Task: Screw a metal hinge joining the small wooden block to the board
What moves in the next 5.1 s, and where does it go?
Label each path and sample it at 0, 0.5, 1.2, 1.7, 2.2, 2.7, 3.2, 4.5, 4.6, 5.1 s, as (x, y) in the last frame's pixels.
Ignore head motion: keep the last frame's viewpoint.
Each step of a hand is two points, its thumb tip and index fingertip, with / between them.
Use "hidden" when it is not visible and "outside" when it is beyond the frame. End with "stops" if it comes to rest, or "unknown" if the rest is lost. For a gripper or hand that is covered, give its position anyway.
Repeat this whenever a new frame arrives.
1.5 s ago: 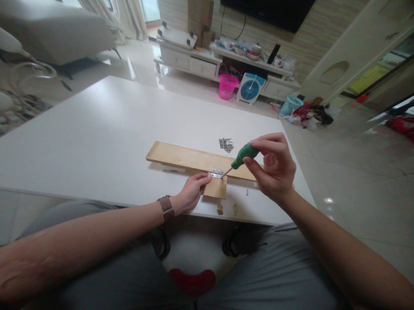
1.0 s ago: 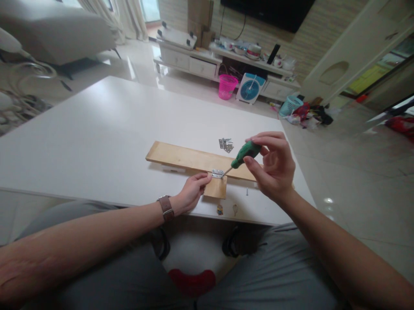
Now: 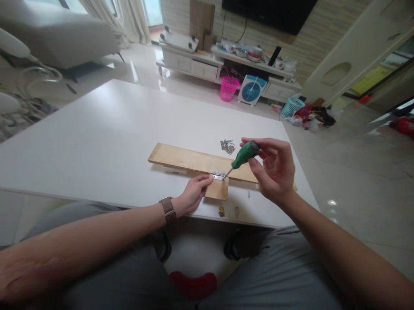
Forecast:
right hand: (248, 161)/(255, 142) (245, 164)/(251, 142) (250, 162)/(252, 143) (245, 163)/(254, 145) (244, 164)/(252, 146) (246, 164)/(253, 143) (248, 163)/(251, 142) (241, 167)/(248, 145) (243, 166)/(247, 142) (246, 164)/(249, 140)

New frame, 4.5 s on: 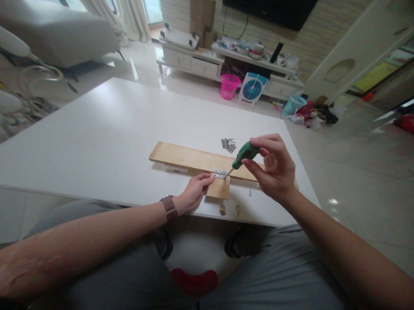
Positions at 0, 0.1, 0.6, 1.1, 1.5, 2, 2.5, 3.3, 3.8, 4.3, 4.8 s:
right hand: (243, 164)/(250, 142) (244, 163)/(249, 139) (247, 161)/(251, 137) (248, 160)/(250, 135) (246, 161)/(252, 139) (245, 161)/(250, 139) (244, 162)/(250, 141) (246, 160)/(251, 139) (247, 160)/(252, 140) (244, 160)/(249, 139) (241, 148)/(244, 131)

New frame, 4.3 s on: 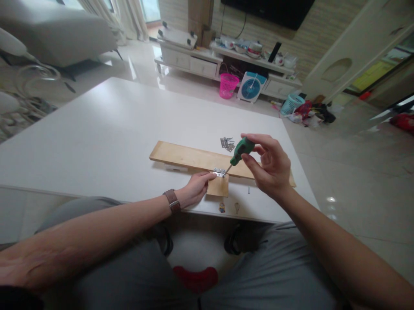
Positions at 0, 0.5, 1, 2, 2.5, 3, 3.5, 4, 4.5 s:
green-handled screwdriver: (238, 154) (238, 151) (248, 152) (245, 154) stops
right hand: (242, 158)/(246, 138) (239, 147)/(241, 131) (252, 147)/(258, 132) (244, 147)/(249, 133) (247, 145)/(250, 132) (243, 149)/(254, 137) (246, 146)/(250, 137) (253, 143)/(253, 136) (253, 144)/(251, 134)

